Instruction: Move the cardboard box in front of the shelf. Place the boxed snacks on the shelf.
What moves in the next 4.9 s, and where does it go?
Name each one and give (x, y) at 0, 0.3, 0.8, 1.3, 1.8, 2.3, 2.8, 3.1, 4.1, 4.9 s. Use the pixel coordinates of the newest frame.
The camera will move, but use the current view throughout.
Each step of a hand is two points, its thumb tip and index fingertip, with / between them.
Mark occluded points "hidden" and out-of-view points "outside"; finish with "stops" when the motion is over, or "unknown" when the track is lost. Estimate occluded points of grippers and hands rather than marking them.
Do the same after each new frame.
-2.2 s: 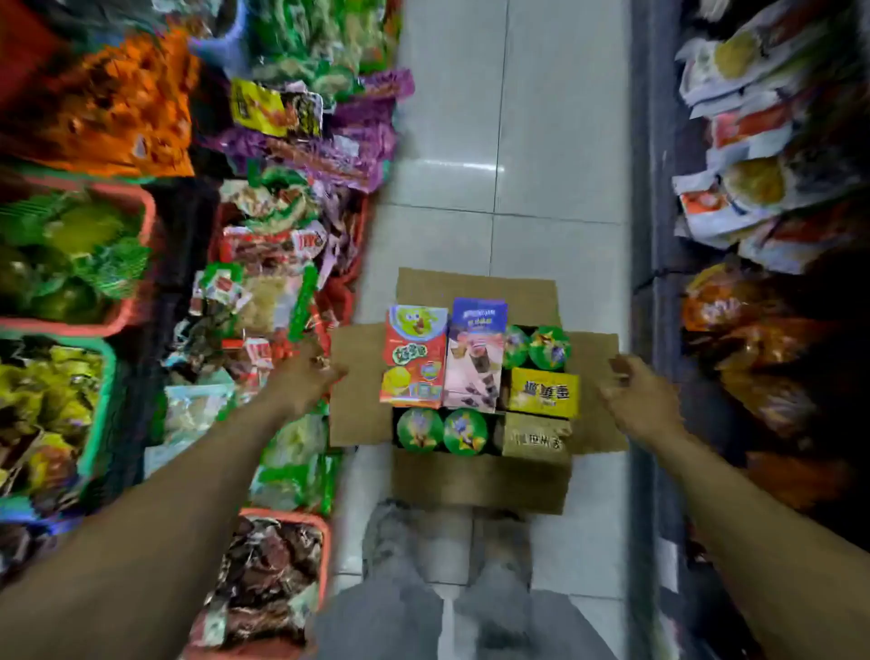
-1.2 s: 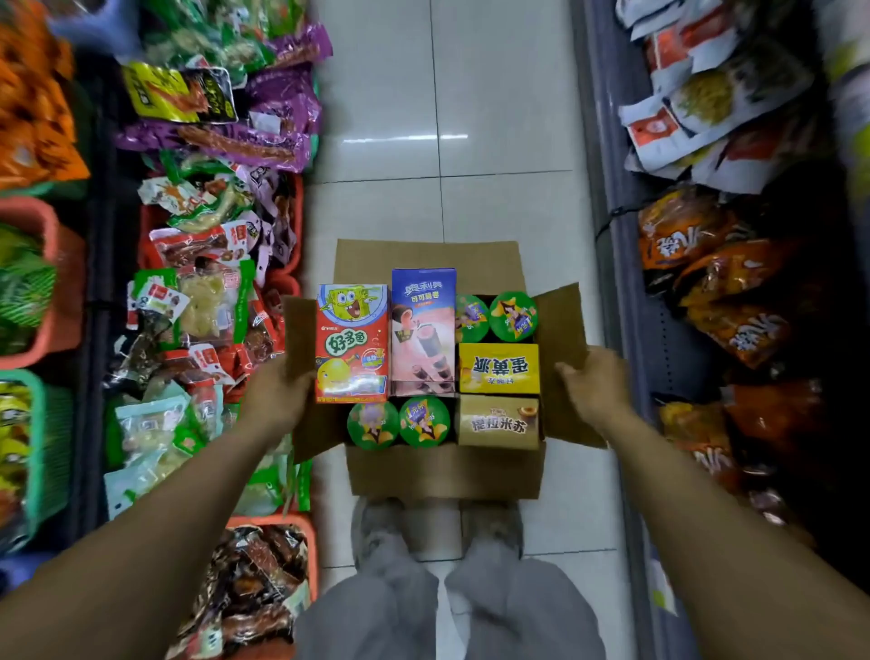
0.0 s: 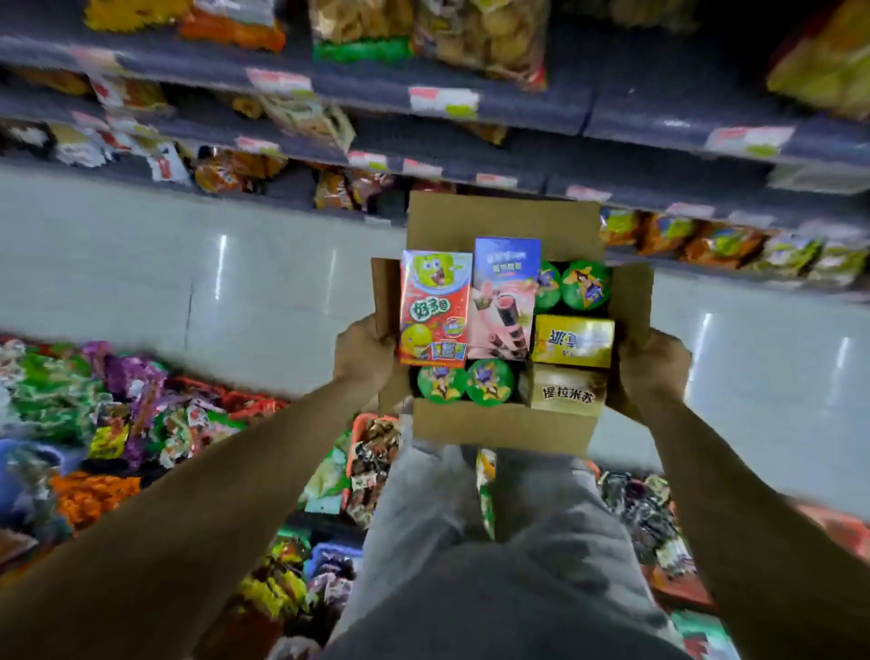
open cardboard box: (506, 327) (616, 351) (831, 467) outside outside outside outside outside outside outside
red SpongeBob snack box: (435, 309) (559, 298) (843, 383) outside outside outside outside outside outside outside
blue and pink Oreo wafer roll box: (504, 298) (635, 327) outside outside outside outside outside outside outside outside
brown tiramisu cake box: (568, 391) (643, 439) (800, 557) outside outside outside outside outside outside outside
yellow custard pie box: (572, 340) (682, 403) outside outside outside outside outside outside outside outside
purple snack cup with green lid: (546, 286) (686, 339) outside outside outside outside outside outside outside outside
purple snack cup with green lid: (586, 286) (727, 361) outside outside outside outside outside outside outside outside
left hand: (385, 340)/(393, 338) (511, 301)/(508, 302) (806, 353)/(783, 338) outside outside outside outside outside outside outside
right hand: (633, 338)/(628, 358) (727, 427)/(709, 438) outside/(860, 601) outside outside outside outside outside outside outside

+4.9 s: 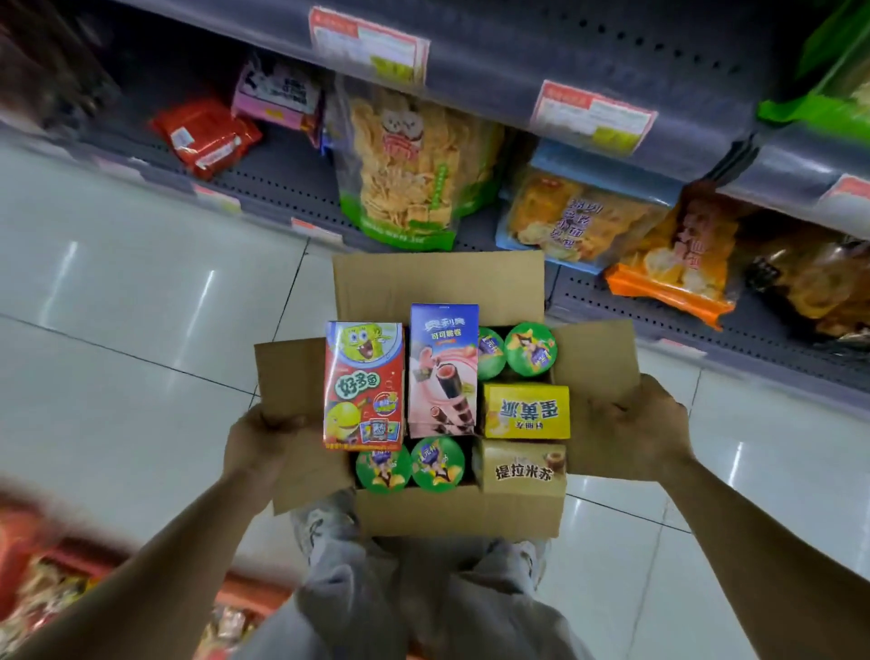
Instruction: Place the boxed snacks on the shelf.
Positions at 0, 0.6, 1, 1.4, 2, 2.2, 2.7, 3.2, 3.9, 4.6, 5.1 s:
red SpongeBob snack box: (364, 385) (361, 384) (366, 386) (198, 388) hidden hidden hidden hidden hidden hidden hidden
blue and pink Oreo wafer roll box: (443, 370) (443, 369) (447, 369) (423, 350) hidden hidden hidden hidden hidden hidden hidden
left hand: (304, 427)/(294, 416) (380, 375)/(346, 365) (387, 385)/(347, 381) (237, 373)/(170, 363) unknown
right hand: (598, 399)/(620, 393) (434, 343)/(463, 328) (419, 358)/(466, 344) (380, 357)/(442, 302) unknown

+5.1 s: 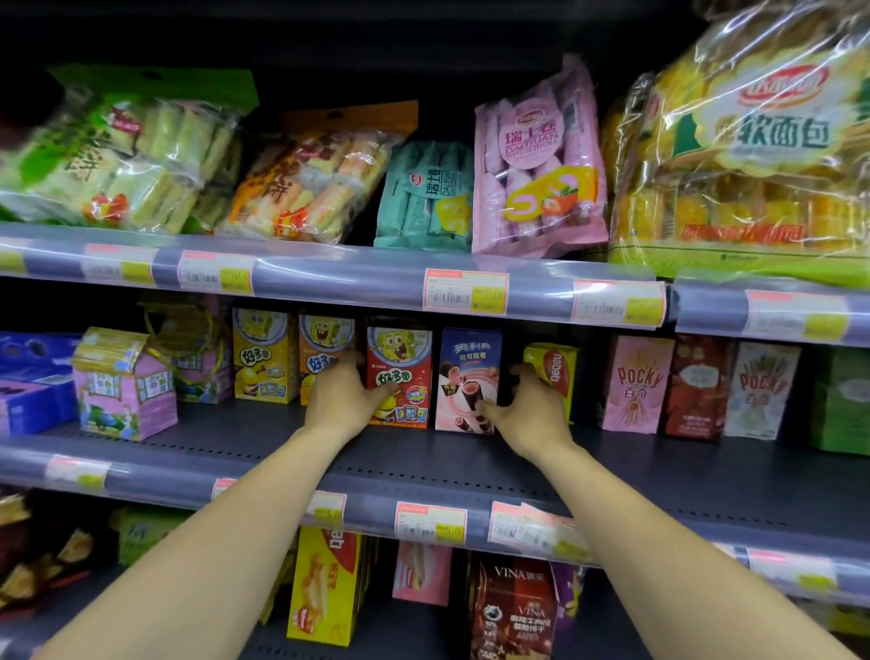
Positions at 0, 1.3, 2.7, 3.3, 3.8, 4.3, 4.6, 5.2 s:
red and green snack box: outside outside outside outside outside (355, 411) (373, 398) (395, 382)
blue and pink Oreo wafer roll box: outside outside outside outside (373, 658) (463, 415) (465, 406) (474, 392)
left hand: (398, 383)/(367, 364) outside outside outside outside (370, 458)/(335, 422) (385, 431)/(352, 402) (406, 411)/(373, 388)
right hand: (477, 401)/(507, 372) outside outside outside outside/(399, 629) (468, 449)/(485, 415) (467, 432)/(486, 403) (478, 413)/(495, 401)

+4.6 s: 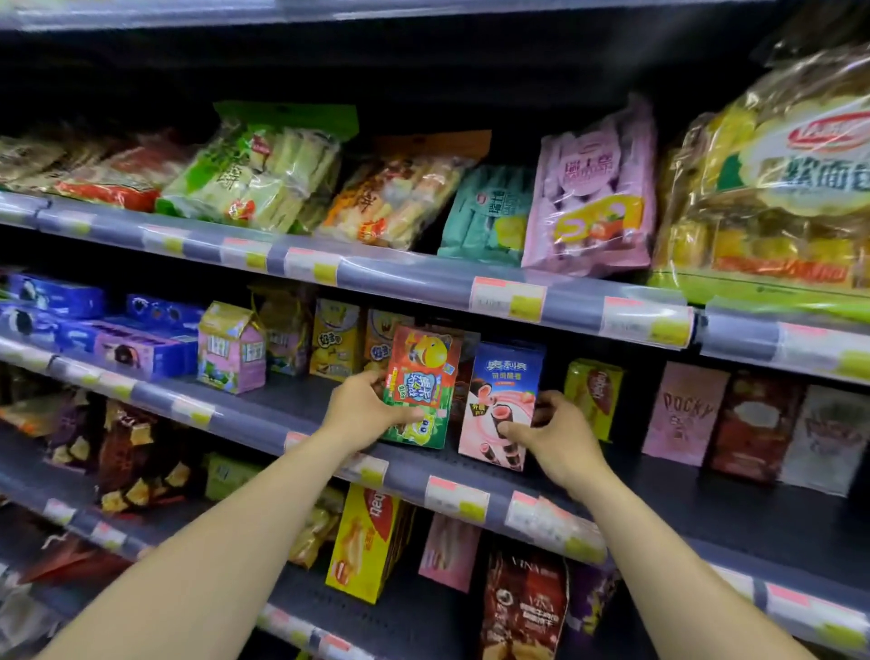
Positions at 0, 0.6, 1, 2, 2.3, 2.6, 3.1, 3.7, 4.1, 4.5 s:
red and green snack box: (420, 386) (441, 377) stops
left hand: (426, 415)/(402, 387) (447, 403)/(421, 380) (445, 405)/(417, 379) (355, 443)/(322, 421) outside outside outside outside outside outside
right hand: (498, 428)/(520, 406) (513, 415)/(532, 406) (513, 413)/(532, 408) (414, 465)/(431, 433) outside/(358, 637) outside outside outside outside outside

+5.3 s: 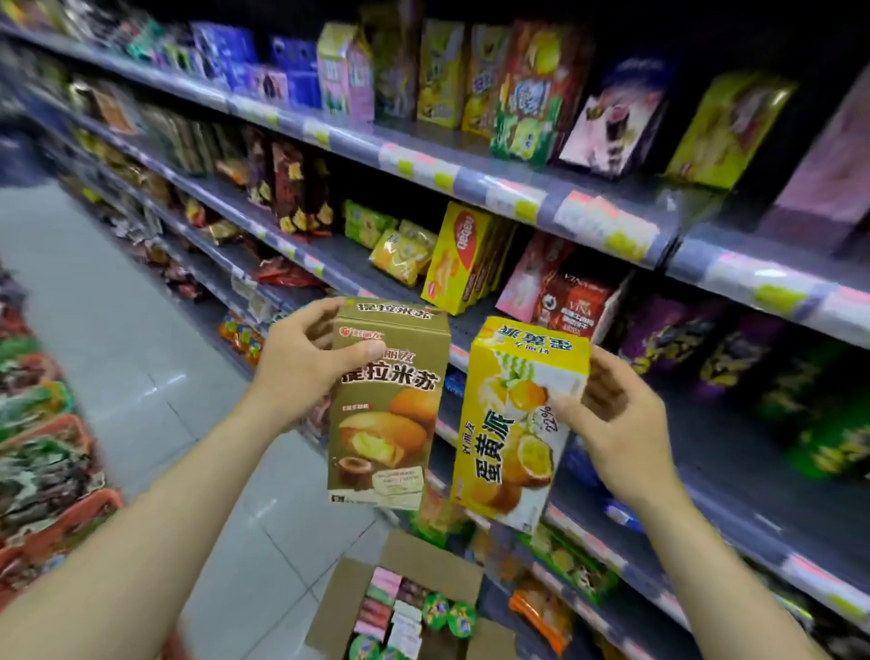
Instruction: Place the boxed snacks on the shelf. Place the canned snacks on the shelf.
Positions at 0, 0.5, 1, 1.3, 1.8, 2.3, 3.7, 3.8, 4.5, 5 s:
brown tiramisu cake box: (387, 404) (626, 493) outside outside outside outside outside outside outside outside
yellow custard pie box: (518, 422) (827, 567) outside outside outside outside outside outside outside outside
left hand: (383, 351)/(359, 307) (638, 454)/(583, 375) outside/(851, 433) outside outside outside outside outside (858, 538)/(820, 487) (439, 539)/(434, 516)
right hand: (544, 396)/(571, 353) outside outside outside outside outside outside outside outside (530, 547)/(538, 516)

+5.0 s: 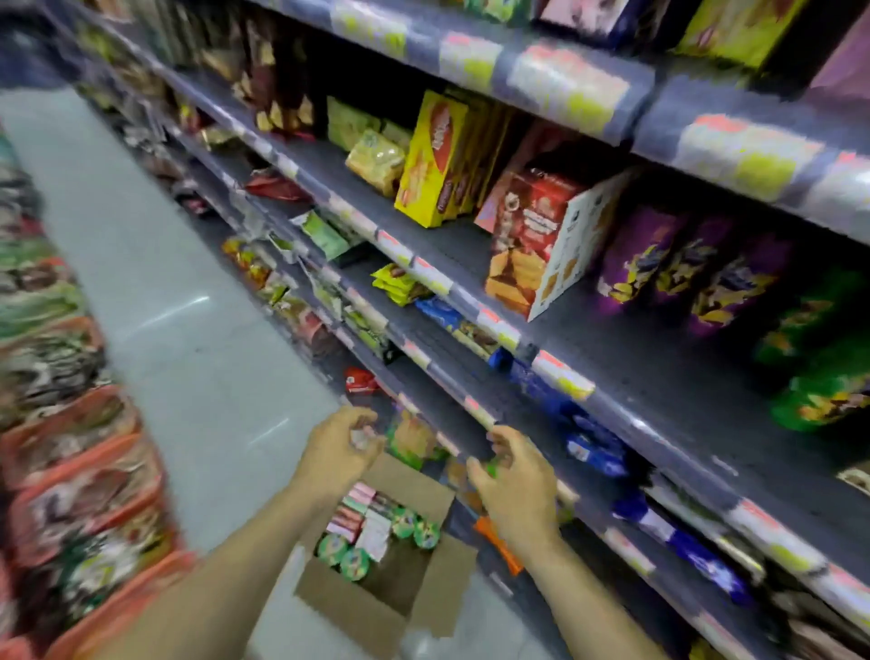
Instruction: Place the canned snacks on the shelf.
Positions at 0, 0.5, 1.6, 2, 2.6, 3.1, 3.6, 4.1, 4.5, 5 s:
purple snack cup with green lid: (404, 523) (404, 523) (376, 472) (364, 390) (560, 326) (646, 273) (632, 285) (679, 281) (689, 278) (688, 280)
purple snack cup with green lid: (426, 533) (426, 533) (421, 478) (433, 398) (652, 343) (743, 300) (712, 319) (747, 314) (754, 307) (747, 308)
left hand: (380, 446)/(379, 424) (390, 529)/(375, 498) (387, 497)/(376, 453) (379, 427)/(361, 377) (589, 334)/(550, 272) (689, 264)/(642, 220) (644, 322)/(610, 261) (682, 323)/(649, 285) (682, 329)/(666, 299) (686, 322)/(660, 300)
right hand: (470, 464)/(485, 435) (422, 529)/(436, 503) (408, 501)/(423, 464) (411, 427)/(440, 380) (635, 355)/(681, 293) (725, 281)/(768, 250) (663, 353)/(715, 335) (692, 339)/(747, 329) (698, 332)/(754, 325) (706, 345)/(739, 337)

